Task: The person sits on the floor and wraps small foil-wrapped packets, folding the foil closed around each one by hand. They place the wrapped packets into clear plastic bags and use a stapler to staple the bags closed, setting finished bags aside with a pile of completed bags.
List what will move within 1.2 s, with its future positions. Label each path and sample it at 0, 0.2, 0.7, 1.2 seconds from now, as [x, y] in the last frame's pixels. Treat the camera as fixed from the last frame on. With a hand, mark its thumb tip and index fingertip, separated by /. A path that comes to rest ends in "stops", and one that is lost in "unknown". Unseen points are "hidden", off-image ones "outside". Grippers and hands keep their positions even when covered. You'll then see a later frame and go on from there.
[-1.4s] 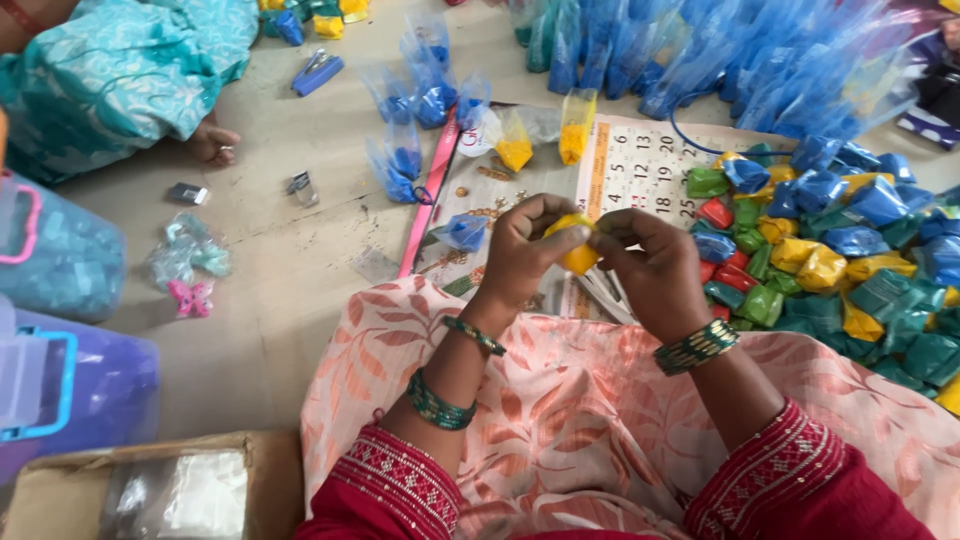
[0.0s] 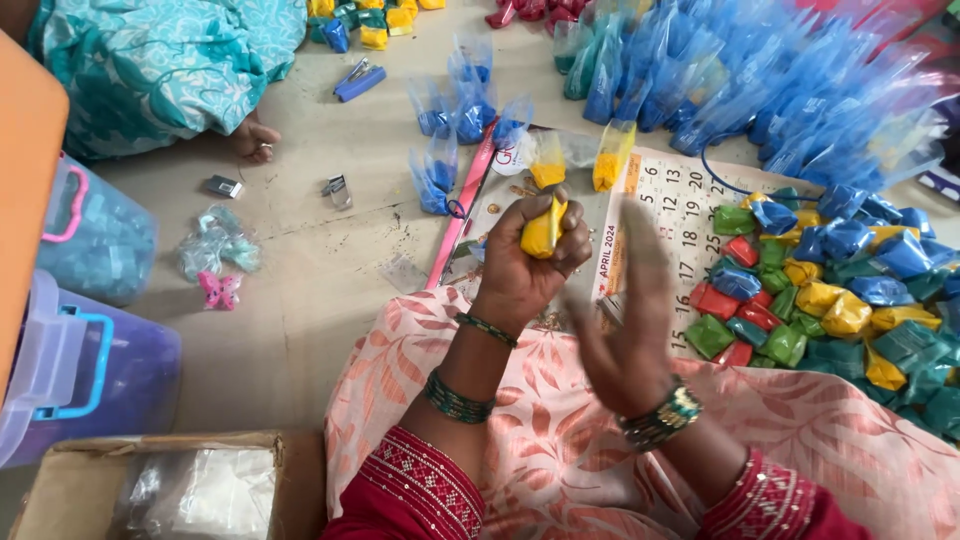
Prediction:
left hand: [540, 197]/[559, 199] [543, 201]/[562, 201] [536, 202]/[554, 204] [535, 213]/[550, 227]
right hand: [581, 283]/[629, 208] [545, 294]/[588, 207] [583, 271]/[632, 213] [658, 234]/[672, 190]

